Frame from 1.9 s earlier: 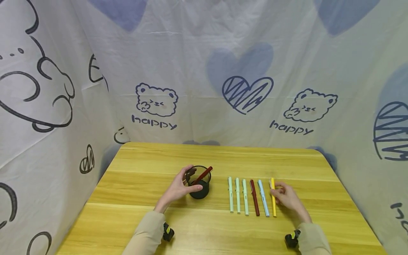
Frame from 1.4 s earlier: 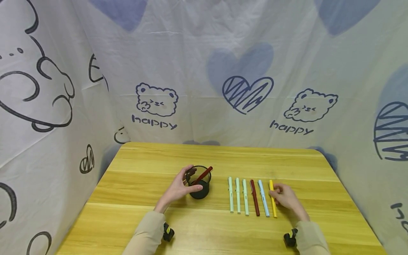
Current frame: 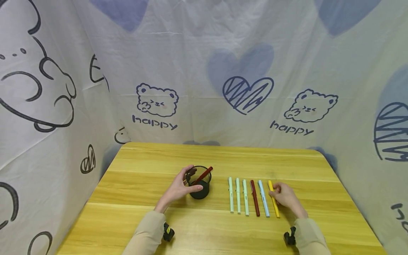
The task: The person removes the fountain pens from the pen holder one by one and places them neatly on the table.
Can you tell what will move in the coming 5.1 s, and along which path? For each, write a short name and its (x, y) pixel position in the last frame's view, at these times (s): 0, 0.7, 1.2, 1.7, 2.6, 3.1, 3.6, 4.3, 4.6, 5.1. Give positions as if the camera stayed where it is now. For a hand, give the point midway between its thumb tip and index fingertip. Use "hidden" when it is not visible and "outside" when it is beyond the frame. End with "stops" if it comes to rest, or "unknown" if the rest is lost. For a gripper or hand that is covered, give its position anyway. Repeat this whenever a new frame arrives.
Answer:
dark red fountain pen: (203, 176) (203, 176) (203, 176) (203, 176) (203, 177) (203, 178) (204, 178) (206, 174) (209, 173) (217, 169)
right hand: (267, 187) (267, 187) (267, 185) (239, 175) (207, 168) (204, 172) (202, 174) (209, 167) (213, 165) (223, 163)

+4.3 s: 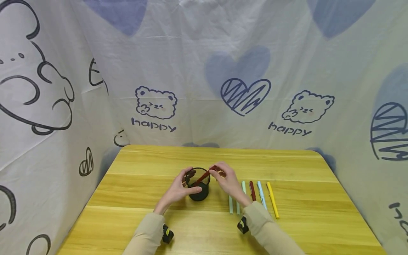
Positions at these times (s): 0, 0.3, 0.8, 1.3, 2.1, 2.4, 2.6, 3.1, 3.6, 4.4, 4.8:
dark red fountain pen: (205, 176) (208, 175) (216, 171) (223, 171) (234, 174) (241, 179) (250, 182) (260, 187) (268, 189) (281, 194) (283, 196)
right hand: (208, 168) (211, 167) (222, 164) (230, 162) (239, 169) (245, 171) (253, 171) (261, 173) (267, 176) (276, 177) (276, 179)

